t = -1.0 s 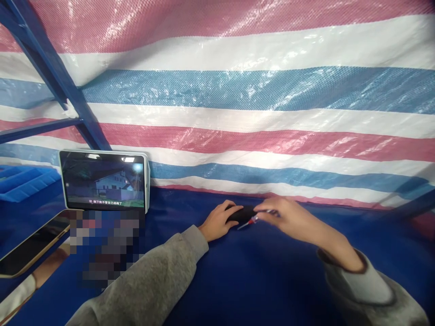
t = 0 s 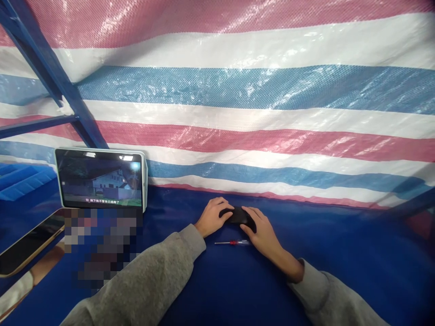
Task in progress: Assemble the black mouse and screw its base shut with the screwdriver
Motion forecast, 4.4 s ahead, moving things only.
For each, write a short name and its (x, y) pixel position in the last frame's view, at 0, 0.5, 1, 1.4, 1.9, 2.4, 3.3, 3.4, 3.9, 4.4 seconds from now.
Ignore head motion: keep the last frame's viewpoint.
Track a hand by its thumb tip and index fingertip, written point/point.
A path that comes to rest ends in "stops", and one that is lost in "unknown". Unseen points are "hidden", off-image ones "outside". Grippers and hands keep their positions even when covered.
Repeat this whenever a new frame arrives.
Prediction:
small screwdriver with red and clear handle: (233, 243) (233, 243) (233, 243) (233, 243) (233, 243) (233, 243) (233, 244) (234, 245) (251, 200) (252, 203)
left hand: (233, 212)/(235, 209) (233, 213)/(236, 212) (233, 216)/(235, 216) (232, 215)/(235, 217) (231, 214)/(234, 215) (236, 221)/(237, 209) (235, 219)/(241, 209) (235, 219)/(241, 209) (238, 223)/(243, 212) (238, 224)/(243, 212)
right hand: (243, 223)/(241, 208) (243, 223)/(242, 208) (243, 224)/(242, 208) (243, 224)/(242, 208) (243, 223)/(242, 208) (246, 222)/(244, 205) (256, 245)/(251, 241) (257, 245)/(252, 242) (255, 189)/(255, 193) (255, 193)/(255, 199)

